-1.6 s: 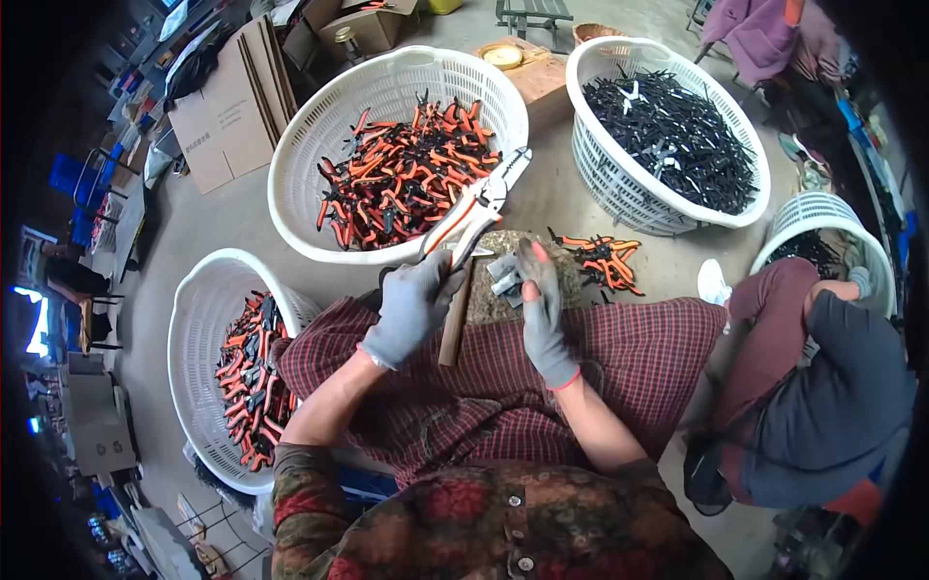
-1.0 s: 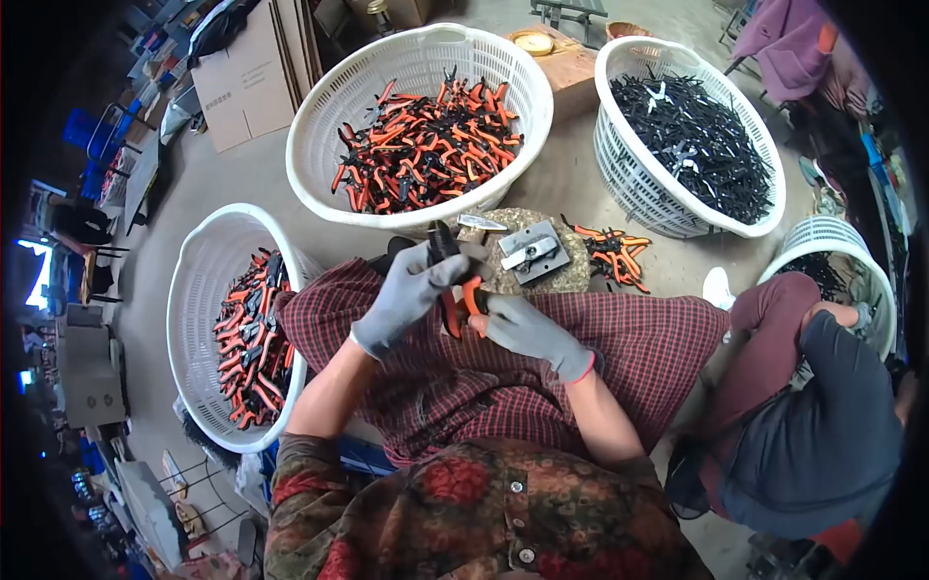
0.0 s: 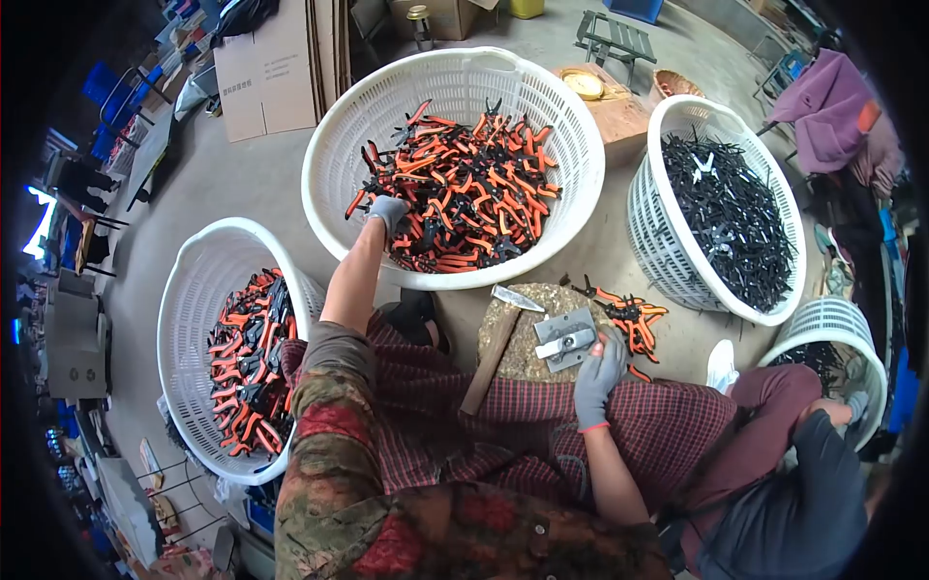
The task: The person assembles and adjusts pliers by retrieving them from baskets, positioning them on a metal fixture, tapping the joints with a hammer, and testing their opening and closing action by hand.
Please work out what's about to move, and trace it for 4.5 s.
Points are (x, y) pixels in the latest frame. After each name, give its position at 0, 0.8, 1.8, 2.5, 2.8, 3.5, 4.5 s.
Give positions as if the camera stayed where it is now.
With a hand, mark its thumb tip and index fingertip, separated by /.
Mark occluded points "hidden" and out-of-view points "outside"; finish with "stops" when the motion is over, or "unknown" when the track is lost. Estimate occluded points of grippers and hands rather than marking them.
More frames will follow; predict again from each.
orange-handled black pliers: hidden (628, 400) (614, 352) (596, 384) (556, 405) hidden hidden
left hand: (409, 206)/(412, 215) (554, 392)/(555, 363) (539, 423)/(521, 437) (522, 363)/(535, 363) (539, 346)/(573, 351) (410, 206)/(400, 218) (427, 191)/(410, 197)
right hand: (599, 344)/(601, 336) (617, 431)/(608, 391) (601, 371)/(609, 372) (592, 397)/(574, 396) (554, 419)/(530, 412) (602, 333)/(599, 322) (602, 331)/(595, 324)

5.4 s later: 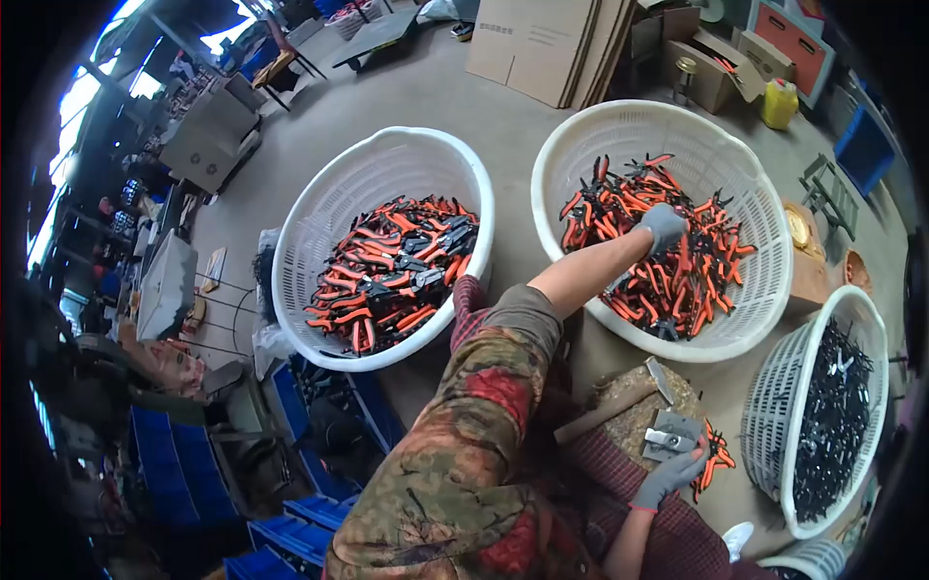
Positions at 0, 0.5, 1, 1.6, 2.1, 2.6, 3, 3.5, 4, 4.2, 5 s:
orange-handled black pliers: hidden (701, 438) (706, 484) (730, 448) (723, 450) (687, 458) (681, 474) hidden hidden hidden hidden
orange-handled black pliers: hidden hidden hidden (635, 282) (635, 282) (635, 282) (635, 282) (635, 282) (628, 264) (649, 258) (708, 493)
left hand: (681, 227)/(674, 232) (684, 479)/(685, 460) (670, 473)/(647, 479) (690, 454)/(665, 468) (671, 421)/(659, 404) (676, 402)/(662, 387) (707, 394)/(697, 415) (523, 226)/(505, 215) (634, 270)/(621, 261) (650, 263)/(644, 259) (682, 448)/(715, 457)
right hand: (700, 451)/(700, 439) (722, 462)/(721, 431) (731, 475)/(732, 442) (720, 463)/(712, 428) (706, 459)/(706, 457) (686, 467)/(696, 472) (665, 488)/(649, 481) (711, 452)/(720, 449) (704, 448)/(708, 442) (705, 447)/(707, 442) (693, 509)/(689, 469)

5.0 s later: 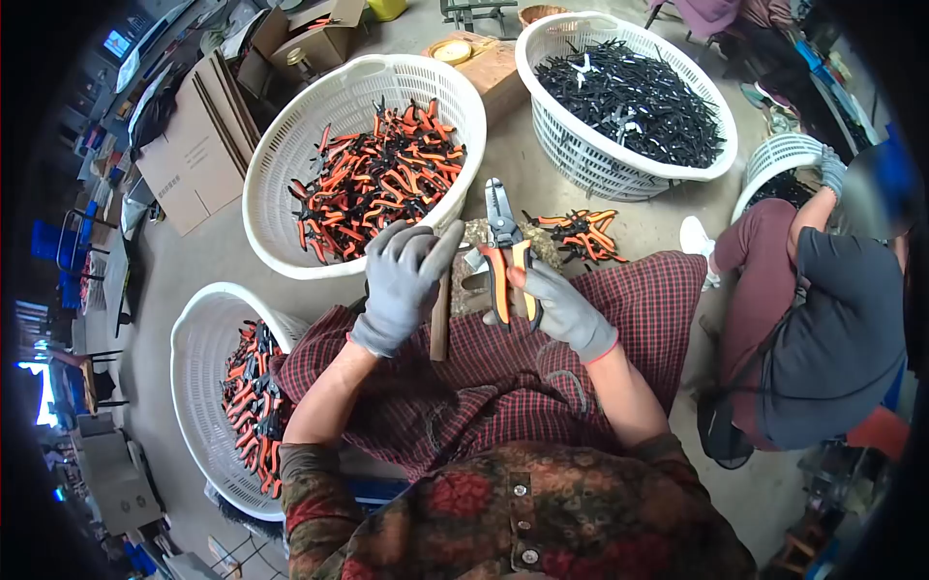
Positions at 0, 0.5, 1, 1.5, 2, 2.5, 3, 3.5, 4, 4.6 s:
orange-handled black pliers: (507, 248) (481, 262) (487, 258) (500, 263) (482, 274) (412, 242) hidden hidden hidden hidden
orange-handled black pliers: hidden hidden hidden hidden hidden hidden hidden hidden (334, 116) (617, 202)
left hand: (443, 257)/(463, 229) (465, 256)/(465, 270) (470, 245)/(469, 262) (459, 236)/(480, 244) (469, 266)/(475, 281) (398, 236)/(402, 245) (317, 229)/(315, 227) (338, 240)/(336, 241) (277, 134)/(291, 147) (544, 211)/(555, 254)
right hand: (512, 269)/(482, 258) (479, 285)/(472, 291) (483, 276)/(474, 282) (505, 273)/(480, 282) (482, 288)/(469, 307) (495, 262)/(486, 256) (525, 234)/(524, 230) (525, 233)/(523, 233) (526, 233)/(523, 233) (612, 234)/(568, 174)

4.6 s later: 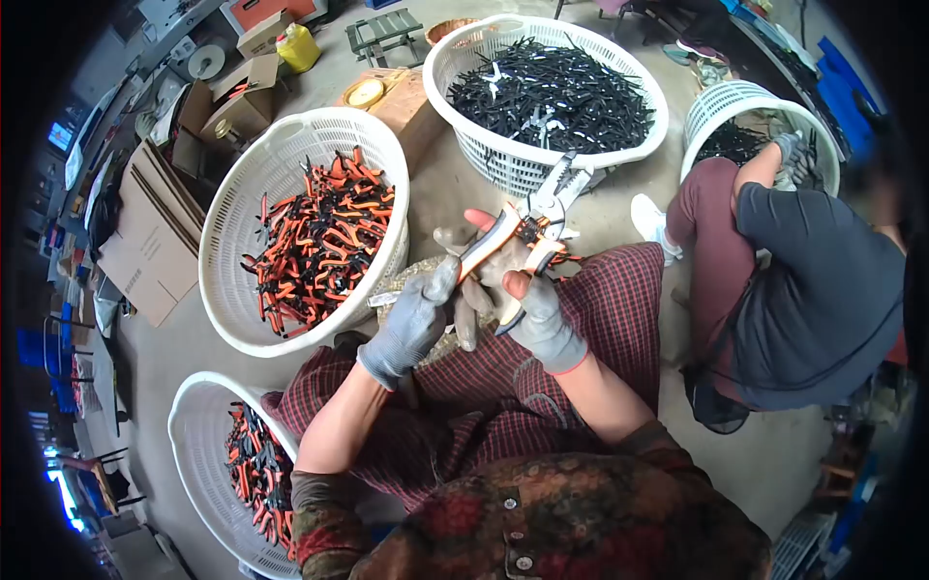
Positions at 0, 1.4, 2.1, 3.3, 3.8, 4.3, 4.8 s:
orange-handled black pliers: (525, 232) (431, 280) (446, 290) (455, 292) hidden hidden hidden
left hand: (451, 263)/(478, 298) (462, 305)/(458, 254) (445, 277)/(458, 267) (413, 238)/(438, 245) (230, 378)/(225, 378) (366, 274)/(364, 270) (339, 231)/(346, 240)
right hand: (518, 276)/(469, 216) (443, 303)/(450, 271) (476, 309)/(453, 319) (477, 310)/(465, 320) (466, 279)/(471, 271) (472, 280)/(477, 272) (473, 281)/(479, 274)

